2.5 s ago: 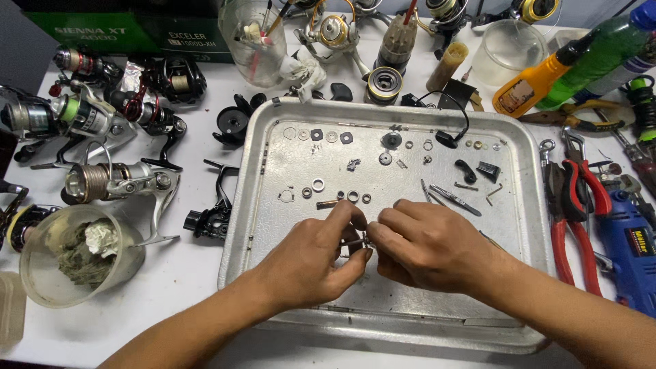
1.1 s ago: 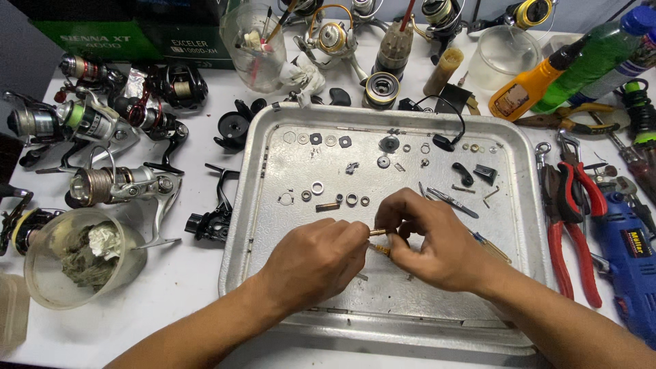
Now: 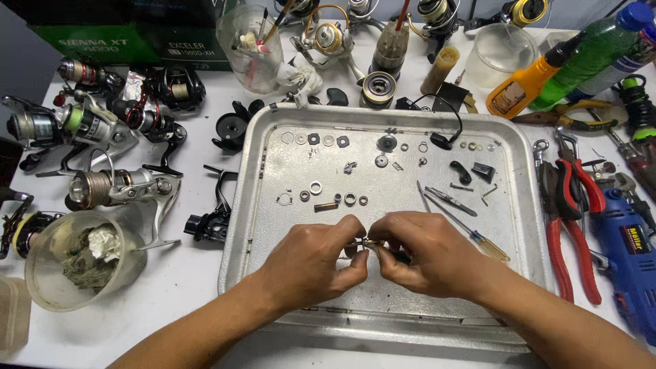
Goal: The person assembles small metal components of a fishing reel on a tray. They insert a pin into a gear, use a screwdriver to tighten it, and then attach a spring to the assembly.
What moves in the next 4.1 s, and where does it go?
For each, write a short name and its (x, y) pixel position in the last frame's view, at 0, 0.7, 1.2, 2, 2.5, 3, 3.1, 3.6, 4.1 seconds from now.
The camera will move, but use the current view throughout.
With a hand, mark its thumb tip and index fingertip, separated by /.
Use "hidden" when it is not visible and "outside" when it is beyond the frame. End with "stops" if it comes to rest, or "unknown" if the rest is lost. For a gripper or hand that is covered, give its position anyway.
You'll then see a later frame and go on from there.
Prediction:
thin metal reel shaft with brass tip: (357, 243) (357, 241) (334, 220) (255, 154) (255, 153) (306, 186) (324, 199) (347, 223) (346, 228)
left hand: (360, 255)/(353, 242) (358, 254)/(354, 237) (340, 233)/(336, 214) (257, 161)/(257, 150) (259, 160)/(259, 148) (308, 201)/(314, 176) (321, 217)/(327, 188) (342, 234)/(344, 204) (337, 240)/(339, 215)
right hand: (377, 251)/(376, 241) (378, 245)/(380, 240) (388, 225)/(391, 222) (293, 168)/(287, 168) (289, 165)/(283, 164) (332, 195)/(323, 161) (343, 212)/(335, 178) (360, 235)/(356, 217) (370, 236)/(367, 222)

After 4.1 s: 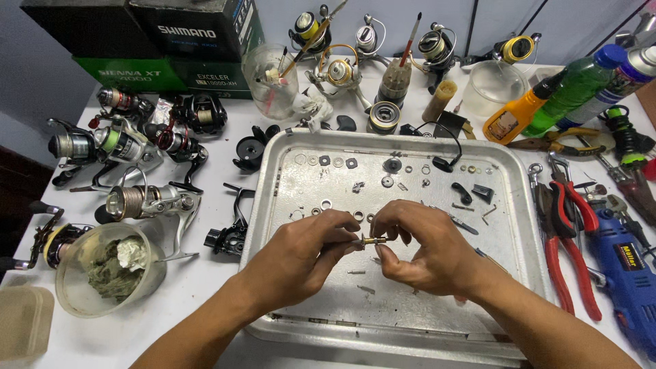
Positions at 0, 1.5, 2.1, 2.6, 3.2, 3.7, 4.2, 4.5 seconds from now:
thin metal reel shaft with brass tip: (360, 241) (292, 172) (289, 168) (292, 171) (338, 220) (375, 237) stops
left hand: (351, 252)/(354, 228) (288, 181)/(278, 159) (285, 176)/(277, 149) (285, 175)/(283, 154) (331, 223)/(333, 191) (357, 249)/(356, 253) (355, 242)/(346, 267) (357, 246)/(349, 262)
right hand: (382, 249)/(378, 235) (342, 195)/(345, 184) (308, 184)/(315, 178) (306, 185)/(304, 180) (352, 217)/(345, 216) (408, 225)/(401, 245) (421, 239)/(399, 235) (402, 240)/(404, 241)

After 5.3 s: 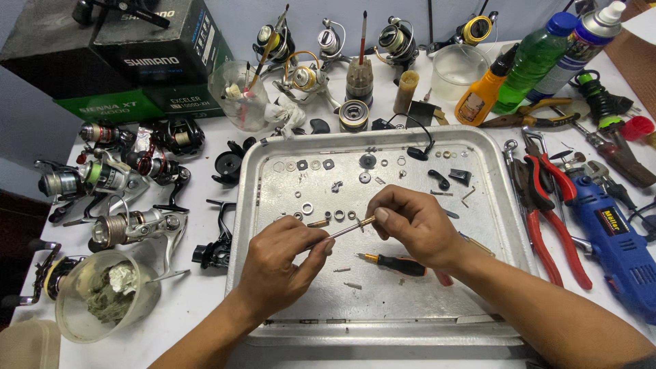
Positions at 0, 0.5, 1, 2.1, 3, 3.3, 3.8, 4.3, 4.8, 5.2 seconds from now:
thin metal reel shaft with brass tip: (344, 231) (344, 227) (346, 225) (344, 225) (340, 227) (340, 232) (344, 252) (350, 216) (343, 220) (351, 221)
left hand: (331, 242)/(329, 241) (330, 240)/(327, 234) (331, 234)/(331, 231) (328, 232)/(327, 230) (326, 231)/(323, 234) (339, 237)/(333, 238) (334, 261)/(331, 265) (344, 220)/(348, 215) (340, 224)/(342, 221) (339, 221)/(340, 225)
right hand: (375, 212)/(369, 219) (369, 218)/(368, 223) (376, 208)/(367, 222) (384, 208)/(364, 224) (366, 216)/(366, 231) (371, 220)/(371, 227) (363, 241)/(374, 252) (382, 213)/(377, 211) (380, 210)/(376, 214) (373, 217)/(371, 221)

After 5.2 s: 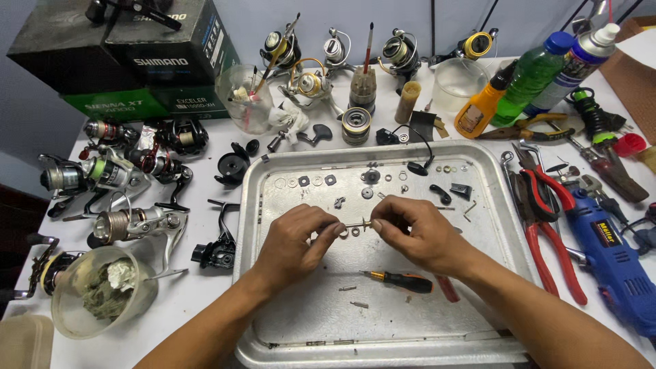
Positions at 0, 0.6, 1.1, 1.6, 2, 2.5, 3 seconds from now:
thin metal reel shaft with brass tip: (354, 225) (344, 220) (272, 153) (304, 186) (302, 198) (304, 202) (300, 211)
left hand: (341, 225)/(342, 229) (338, 228)/(340, 224) (268, 172)/(272, 165) (294, 187)/(294, 185) (290, 202)/(289, 198) (292, 205)/(297, 185) (298, 210)/(284, 178)
right hand: (374, 222)/(372, 226) (400, 202)/(392, 204) (464, 150)/(460, 150) (335, 191)/(333, 178) (327, 201)/(327, 191) (332, 203)/(333, 192) (464, 166)/(461, 159)

